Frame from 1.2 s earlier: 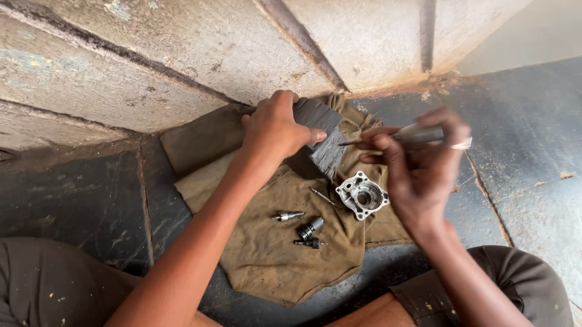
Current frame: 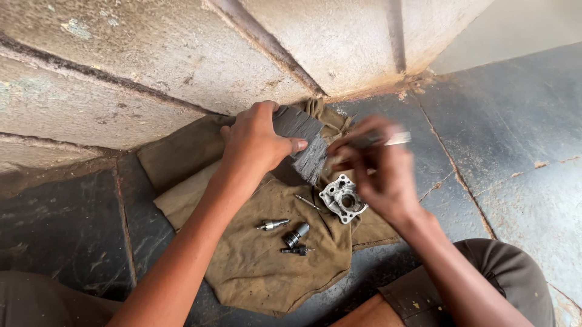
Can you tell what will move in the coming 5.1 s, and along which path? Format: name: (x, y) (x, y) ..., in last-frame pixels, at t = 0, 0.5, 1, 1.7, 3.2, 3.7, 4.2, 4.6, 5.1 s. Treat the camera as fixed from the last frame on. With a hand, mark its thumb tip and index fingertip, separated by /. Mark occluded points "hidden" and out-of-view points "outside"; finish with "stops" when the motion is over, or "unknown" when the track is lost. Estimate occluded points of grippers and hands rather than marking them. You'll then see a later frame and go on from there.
metal cylindrical tool with thin tip: (366, 143) (367, 142) (390, 114) (392, 112) (359, 130) (447, 111) (401, 141) (377, 138) (459, 121)
dark gray block: (298, 145) (299, 145) (294, 146) (296, 145) (297, 150) (317, 155) stops
left hand: (306, 145)/(276, 115) (305, 144)/(274, 112) (302, 143)/(268, 108) (301, 144)/(269, 108) (307, 152)/(275, 112) (312, 145)/(299, 123) (313, 143)/(297, 121) (312, 144)/(297, 122) (307, 144)/(292, 124)
right hand: (350, 148)/(356, 131) (357, 143)/(354, 126) (373, 126)/(385, 104) (373, 127)/(377, 108) (360, 127)/(361, 118) (417, 115)/(441, 91) (394, 128)/(417, 117) (368, 138)/(383, 117) (417, 125)/(452, 112)

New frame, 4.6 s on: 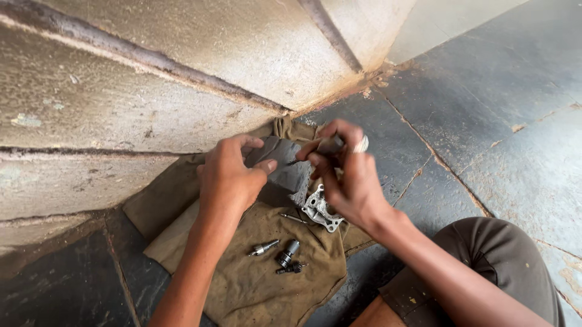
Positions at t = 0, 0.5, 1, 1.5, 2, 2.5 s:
metal cylindrical tool with thin tip: (326, 147) (389, 118) (332, 136) (276, 261) (281, 272) (386, 97)
dark gray block: (282, 171) (283, 169) (278, 171) (282, 169) (271, 165) (252, 164)
left hand: (276, 163)/(257, 145) (271, 165)/(253, 148) (269, 163)/(250, 147) (268, 159)/(250, 144) (249, 154)/(238, 146) (302, 224)/(309, 227)
right hand: (320, 148)/(323, 128) (356, 128)/(377, 113) (326, 138)/(329, 117) (286, 266)/(277, 249) (297, 269)/(279, 270) (385, 112)/(371, 111)

